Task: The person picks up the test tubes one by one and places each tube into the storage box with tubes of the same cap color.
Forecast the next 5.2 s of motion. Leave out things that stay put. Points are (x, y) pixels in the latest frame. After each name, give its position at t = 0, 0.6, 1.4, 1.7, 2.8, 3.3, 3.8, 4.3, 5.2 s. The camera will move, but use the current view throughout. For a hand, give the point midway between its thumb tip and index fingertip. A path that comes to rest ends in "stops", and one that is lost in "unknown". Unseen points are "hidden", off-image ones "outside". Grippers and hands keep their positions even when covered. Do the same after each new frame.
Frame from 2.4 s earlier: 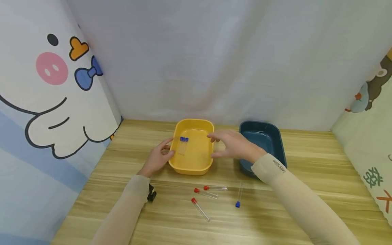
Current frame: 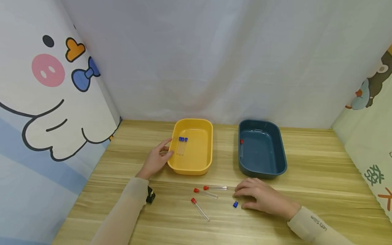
clear test tube with blue cap: (239, 197) (242, 202) (245, 189) (242, 182) (230, 161) (221, 152) (221, 151) (221, 150) (219, 144)
right hand: (233, 197) (235, 201) (236, 189) (232, 181) (222, 160) (211, 147) (210, 145) (211, 142) (213, 142)

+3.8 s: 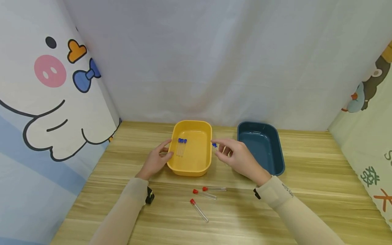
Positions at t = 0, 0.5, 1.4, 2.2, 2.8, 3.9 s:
clear test tube with blue cap: (220, 152) (221, 151) (218, 145) (213, 145) (207, 141) (199, 137)
right hand: (210, 146) (210, 143) (212, 143) (208, 145) (202, 139) (195, 135)

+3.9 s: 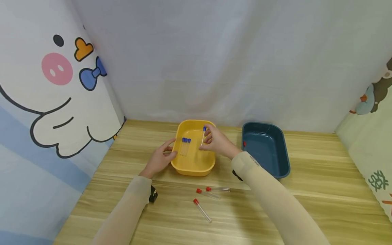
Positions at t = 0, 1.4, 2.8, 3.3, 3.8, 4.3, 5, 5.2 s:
clear test tube with blue cap: (203, 137) (190, 145) (190, 148) stops
left hand: (176, 144) (176, 144) (175, 144) (175, 144) (177, 144) (177, 144) (182, 143) (185, 143)
right hand: (199, 135) (187, 143) (190, 136) (199, 134) (205, 132) (216, 129) (241, 129) (248, 130)

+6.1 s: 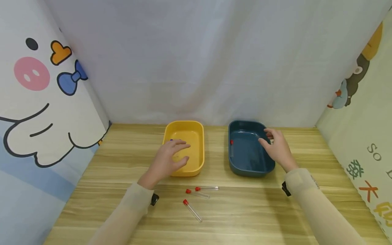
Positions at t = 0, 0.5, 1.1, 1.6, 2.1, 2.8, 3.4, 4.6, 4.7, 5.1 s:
left hand: (188, 151) (191, 160) (191, 182) (191, 189) (193, 193) (194, 197) (195, 198) (193, 199) (194, 199) (196, 196)
right hand: (256, 133) (259, 139) (259, 140) (260, 141) (258, 141) (257, 141) (259, 144) stops

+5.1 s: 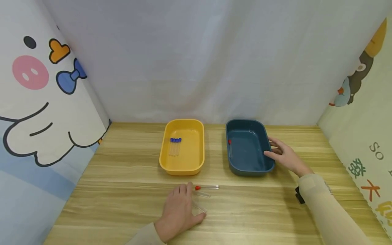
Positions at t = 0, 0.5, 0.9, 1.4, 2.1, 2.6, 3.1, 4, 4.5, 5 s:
clear test tube with red cap: (197, 205) (199, 205) (201, 208) (207, 196) (212, 176) (222, 164) (227, 154) (236, 147) stops
left hand: (196, 195) (199, 194) (202, 195) (205, 187) (211, 170) (219, 161) (224, 152) (234, 146) stops

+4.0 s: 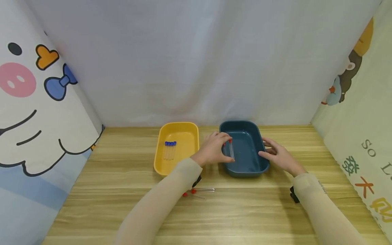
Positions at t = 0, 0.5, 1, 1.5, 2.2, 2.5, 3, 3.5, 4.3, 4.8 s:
left hand: (229, 147) (229, 147) (228, 147) (228, 144) (223, 139) (220, 142) (216, 148) (213, 155) (199, 180) (194, 187)

